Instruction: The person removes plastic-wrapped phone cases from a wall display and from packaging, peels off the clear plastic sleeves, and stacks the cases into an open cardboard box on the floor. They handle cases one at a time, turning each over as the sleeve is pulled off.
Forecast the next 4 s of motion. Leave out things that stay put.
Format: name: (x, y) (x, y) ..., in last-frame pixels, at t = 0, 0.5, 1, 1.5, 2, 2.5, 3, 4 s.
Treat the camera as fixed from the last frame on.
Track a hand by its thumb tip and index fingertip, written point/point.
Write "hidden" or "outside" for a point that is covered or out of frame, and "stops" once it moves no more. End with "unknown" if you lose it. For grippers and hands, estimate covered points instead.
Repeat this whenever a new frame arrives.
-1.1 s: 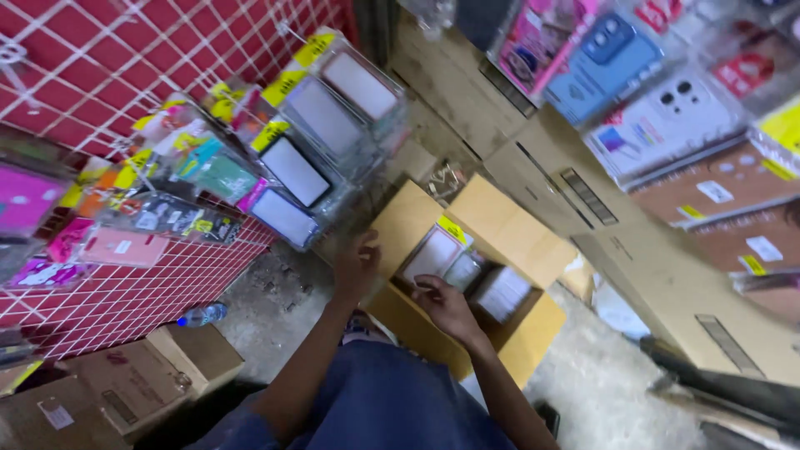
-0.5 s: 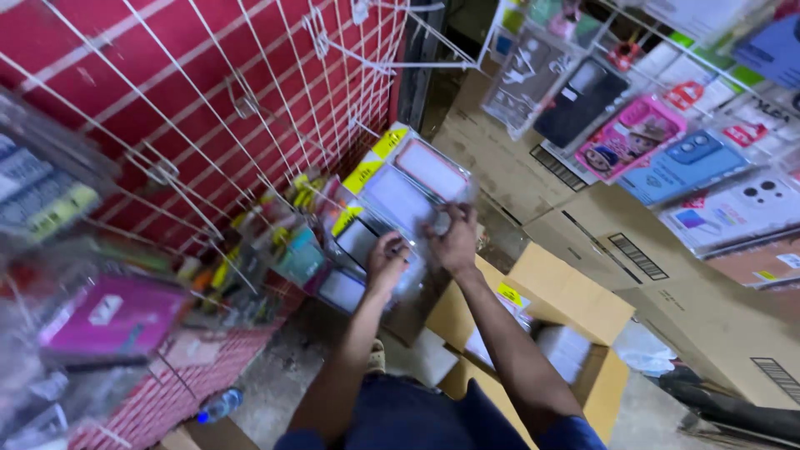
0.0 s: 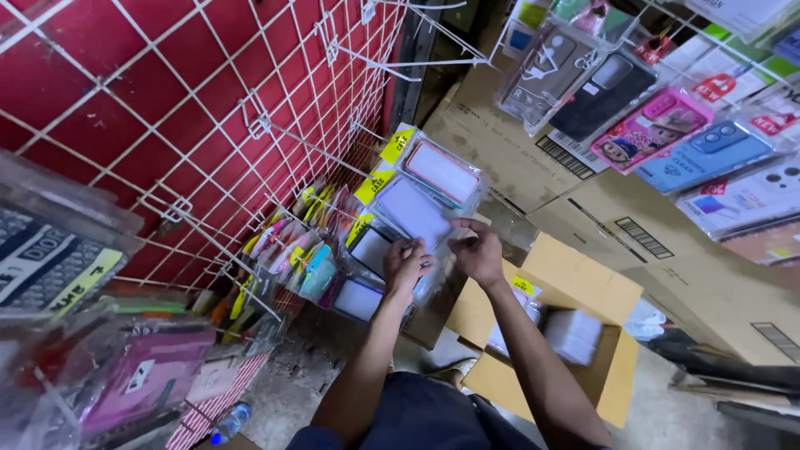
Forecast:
lavender phone case: (412, 214) (456, 217) (541, 261) (649, 364) (624, 416) (588, 398) (567, 354) (556, 332)
clear plastic sleeve with yellow header: (405, 209) (424, 223) (495, 249) (557, 321) (573, 353) (563, 318) (554, 287) (553, 291)
left hand: (422, 242)/(418, 242) (450, 265)/(442, 255) (503, 286)/(507, 267) (549, 335)/(547, 319) (576, 373)/(566, 355) (571, 346)/(565, 331) (548, 305)/(550, 301) (543, 322)/(541, 288)
right hand: (453, 241)/(455, 224) (448, 255)/(468, 230) (544, 282)/(546, 266) (691, 401)/(634, 356) outside/(630, 422) (599, 445)/(610, 413) (569, 395)/(584, 366) (557, 387)/(570, 361)

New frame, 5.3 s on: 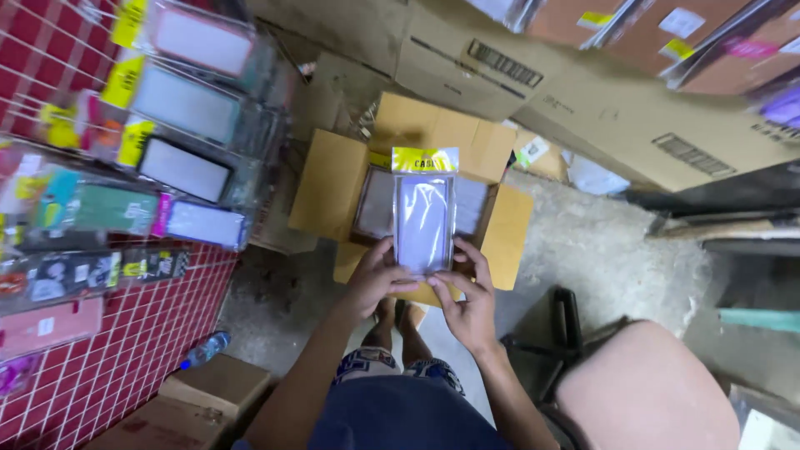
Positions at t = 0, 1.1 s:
lavender phone case: (424, 225) (413, 210)
left hand: (407, 271)/(410, 242) (397, 242)/(390, 214)
right hand: (430, 286)/(434, 276) (411, 227)/(421, 222)

